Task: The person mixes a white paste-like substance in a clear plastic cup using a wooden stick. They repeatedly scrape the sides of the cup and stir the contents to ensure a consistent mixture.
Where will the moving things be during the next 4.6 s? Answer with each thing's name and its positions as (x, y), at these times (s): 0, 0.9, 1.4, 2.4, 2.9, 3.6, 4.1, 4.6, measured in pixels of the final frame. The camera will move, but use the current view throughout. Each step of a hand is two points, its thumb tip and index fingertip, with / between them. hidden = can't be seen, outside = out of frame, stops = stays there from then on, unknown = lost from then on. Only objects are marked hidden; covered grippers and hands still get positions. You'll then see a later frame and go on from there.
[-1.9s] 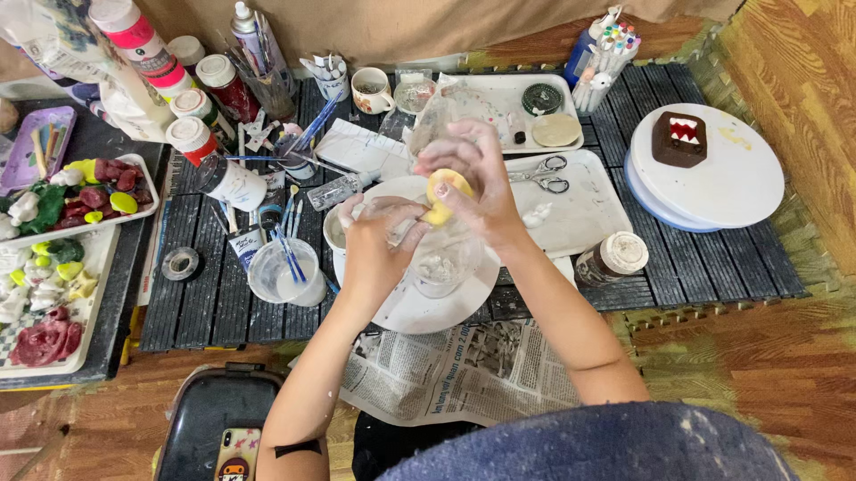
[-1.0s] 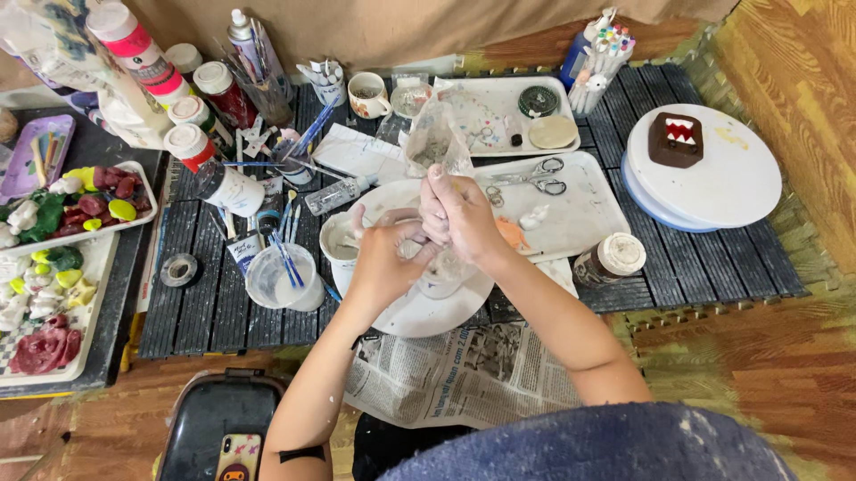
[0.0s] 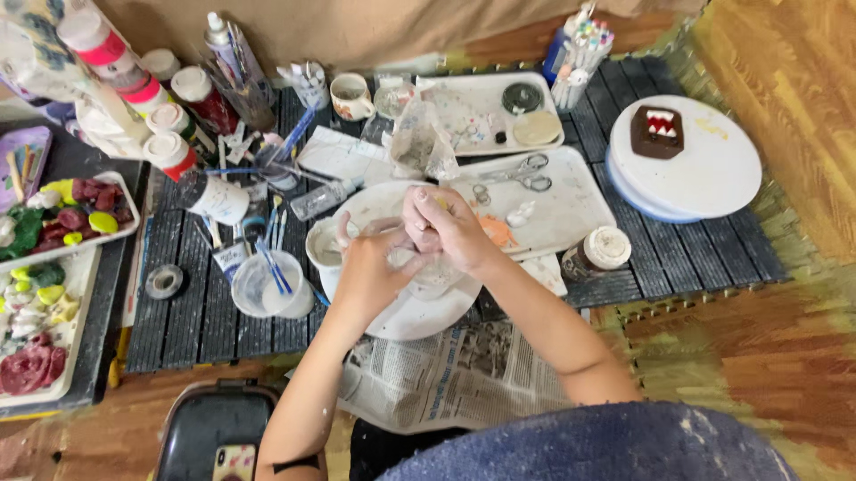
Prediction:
round yellow sponge: hidden (437, 192) (437, 214) (419, 212) (385, 221) (419, 210) (445, 202) (470, 252)
clear plastic cup with white paste: (432, 274) (435, 263) (432, 265) (429, 275) (424, 274) (428, 276) (435, 275) (384, 276)
left hand: (434, 261)/(427, 245) (455, 302)/(393, 258) (447, 299)/(394, 264) (450, 307)/(400, 262) (452, 305)/(398, 260) (449, 304)/(399, 260) (446, 308)/(402, 261) (411, 308)/(374, 264)
right hand: (421, 192)/(423, 226) (410, 202)/(422, 177) (418, 211)/(431, 237) (399, 213)/(423, 241) (397, 237)/(397, 231) (417, 200)/(419, 225) (471, 186)/(432, 187) (476, 261)/(486, 225)

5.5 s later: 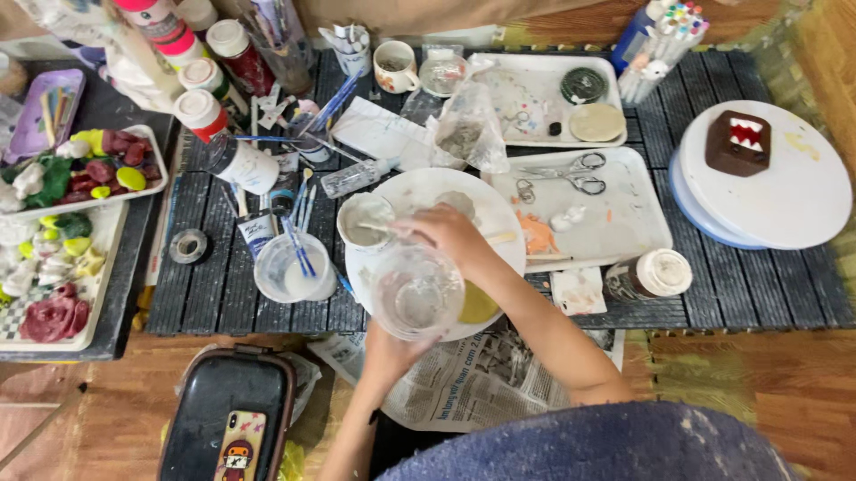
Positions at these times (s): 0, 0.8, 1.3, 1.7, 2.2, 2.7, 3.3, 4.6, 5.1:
clear plastic cup with white paste: (417, 294) (447, 298) (432, 303) (443, 280) (445, 288) (446, 286) (441, 295) (444, 287) (447, 291)
wooden stick: (388, 228) (448, 206) (483, 233) stops
left hand: (445, 332)/(401, 275) (457, 331)/(428, 274) (449, 322)/(433, 287) (456, 320)/(434, 267) (460, 325)/(432, 269) (461, 323)/(425, 268) (463, 322)/(434, 273) (462, 321)/(434, 271) (463, 322)/(426, 270)
right hand: (408, 239)/(386, 224) (497, 191)/(488, 187) (435, 319)/(440, 306) (453, 280)/(453, 277) (470, 286)/(463, 289) (466, 276)/(466, 283) (447, 307)/(447, 302) (441, 300)/(443, 294) (449, 292)/(446, 288)

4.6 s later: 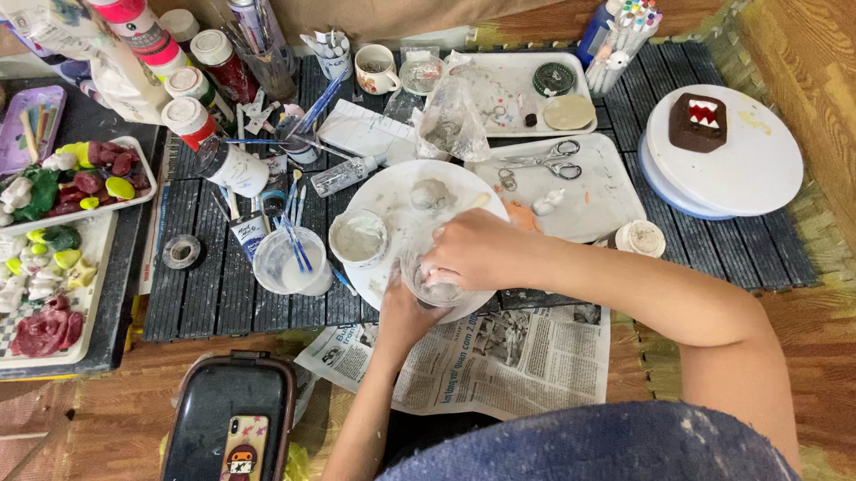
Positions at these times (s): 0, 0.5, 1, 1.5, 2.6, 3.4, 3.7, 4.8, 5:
right hand: (432, 277)/(434, 272) (439, 271)/(435, 268) (427, 279)/(424, 275) (442, 273)/(442, 273) (435, 282)/(430, 279) (429, 261)/(431, 257) (446, 265)/(436, 266) (449, 262)/(439, 262) (439, 276)/(440, 273)

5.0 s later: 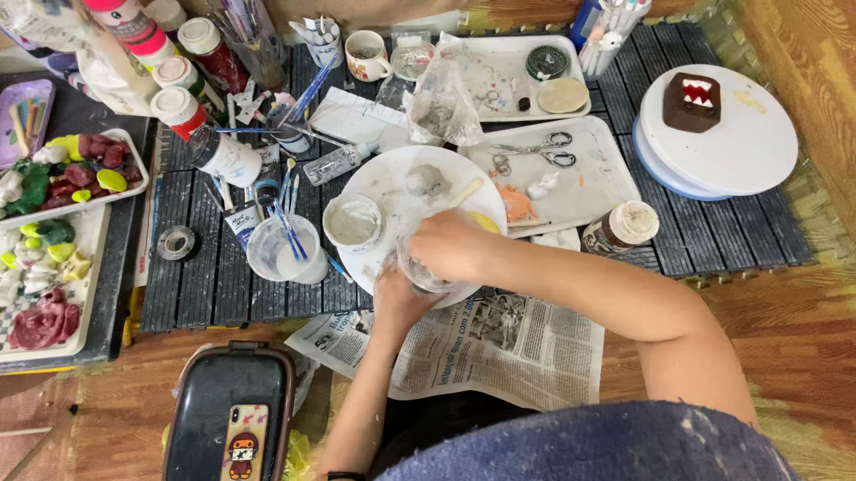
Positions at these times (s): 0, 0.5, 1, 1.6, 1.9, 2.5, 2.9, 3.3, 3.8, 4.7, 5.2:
clear plastic cup with white paste: (428, 263) (433, 259) (434, 255) (433, 255) (428, 269) (428, 261) (441, 277) (435, 260) (437, 256) (436, 268) (436, 265)
left hand: (452, 286)/(422, 254) (450, 287)/(407, 242) (451, 290)/(406, 241) (450, 290)/(401, 242) (447, 290)/(415, 248) (449, 288)/(414, 247) (445, 286)/(416, 250) (447, 295)/(405, 243) (448, 288)/(413, 249) (450, 292)/(408, 244) (443, 289)/(416, 248)
right hand: (433, 259)/(435, 255) (446, 255)/(447, 253) (443, 234)/(439, 233) (453, 250)/(444, 252) (437, 266)/(439, 265) (439, 261)/(439, 257) (436, 279)/(436, 275) (441, 244)/(433, 232) (464, 248)/(469, 246) (447, 258)/(452, 253) (463, 271)/(465, 263)

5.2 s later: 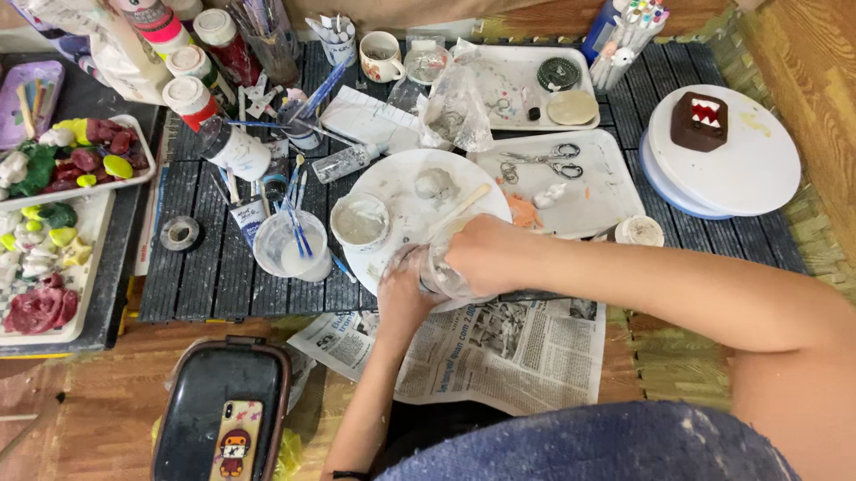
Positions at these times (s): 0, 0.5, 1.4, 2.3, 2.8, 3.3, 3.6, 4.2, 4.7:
left hand: (452, 292)/(428, 249) (449, 295)/(427, 246) (447, 295)/(425, 250) (451, 295)/(435, 258) (449, 301)/(430, 252) (452, 297)/(434, 252) (454, 295)/(432, 254) (480, 282)/(435, 222) (475, 283)/(441, 230)
right hand: (475, 274)/(477, 267) (495, 253)/(498, 247) (464, 269)/(467, 265) (455, 276)/(456, 273) (470, 254)/(473, 253) (469, 258)/(473, 253) (455, 265)/(458, 263) (462, 251)/(466, 247) (455, 262)/(457, 260)

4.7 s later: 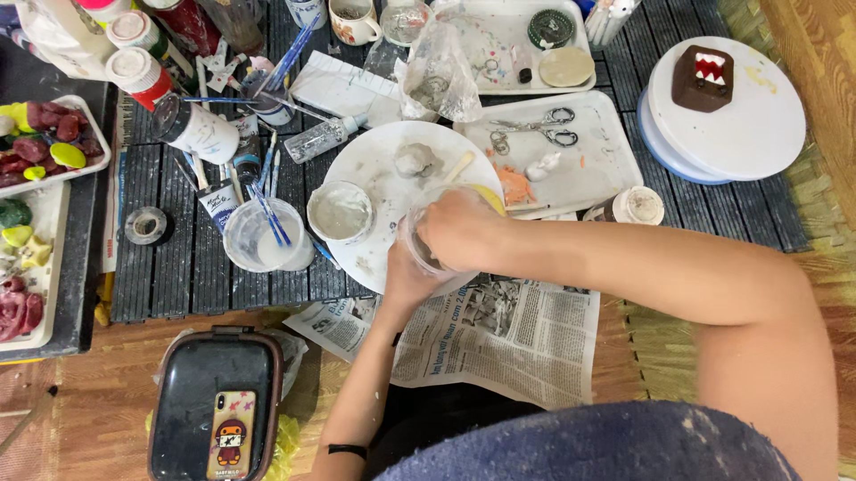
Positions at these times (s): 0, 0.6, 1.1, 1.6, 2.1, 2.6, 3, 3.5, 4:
clear plastic cup with white paste: (428, 244) (429, 245) (433, 244) (430, 247) (433, 248) (430, 240) (454, 266) (462, 264) (464, 261)
left hand: (467, 265)/(428, 210) (460, 272)/(432, 215) (461, 273)/(435, 216) (460, 266)/(432, 214) (460, 273)/(441, 227) (457, 270)/(430, 217) (451, 265)/(429, 225) (449, 267)/(438, 226) (448, 269)/(436, 227)
right hand: (445, 244)/(447, 241) (446, 243)/(448, 236) (464, 237)/(466, 237) (446, 243)/(445, 235) (440, 249)/(440, 244) (449, 238)/(451, 235) (483, 268)/(470, 248) (476, 265)/(458, 239) (505, 266)/(494, 256)

